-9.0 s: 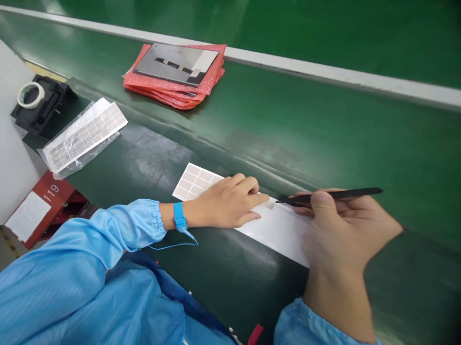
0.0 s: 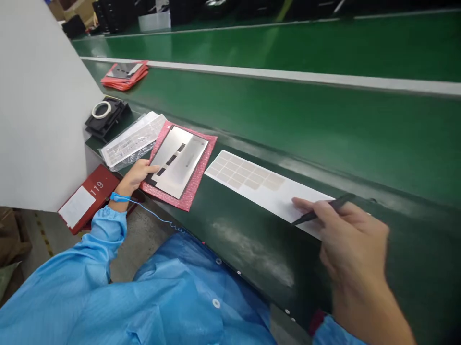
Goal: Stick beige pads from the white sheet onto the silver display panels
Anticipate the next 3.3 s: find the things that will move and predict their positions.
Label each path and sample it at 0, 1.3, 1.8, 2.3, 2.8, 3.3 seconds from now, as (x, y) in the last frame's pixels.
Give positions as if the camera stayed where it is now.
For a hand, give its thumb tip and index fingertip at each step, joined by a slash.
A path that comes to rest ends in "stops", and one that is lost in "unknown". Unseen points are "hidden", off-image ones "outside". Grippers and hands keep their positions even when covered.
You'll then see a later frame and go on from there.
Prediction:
black tweezers: (324, 209) hidden (367, 200) hidden hidden outside
silver display panel on red bubble wrap: (179, 163) (174, 152) stops
small beige pad: hidden hidden (309, 206) outside outside outside
left hand: (166, 169)/(164, 171) (300, 215)/(306, 199) (300, 214)/(306, 199) (293, 199)/(297, 186) outside (409, 320)/(412, 279)

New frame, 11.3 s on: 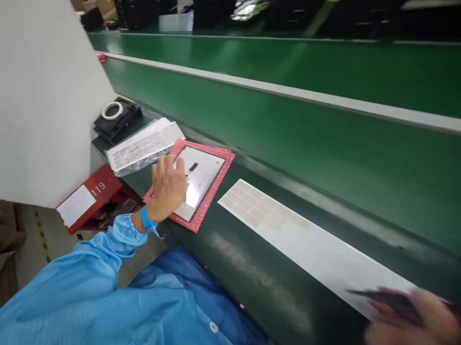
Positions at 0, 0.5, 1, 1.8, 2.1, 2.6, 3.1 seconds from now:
black tweezers: hidden outside outside (452, 261) (447, 257) outside hidden
silver display panel on red bubble wrap: (193, 181) (202, 171) stops
small beige pad: (302, 222) (302, 222) (302, 222) (355, 250) (355, 250) outside hidden
left hand: (190, 179)/(187, 168) (305, 252)/(317, 237) (333, 260)/(337, 248) (334, 260)/(342, 246) (334, 261)/(343, 244) (316, 241)/(326, 221) outside

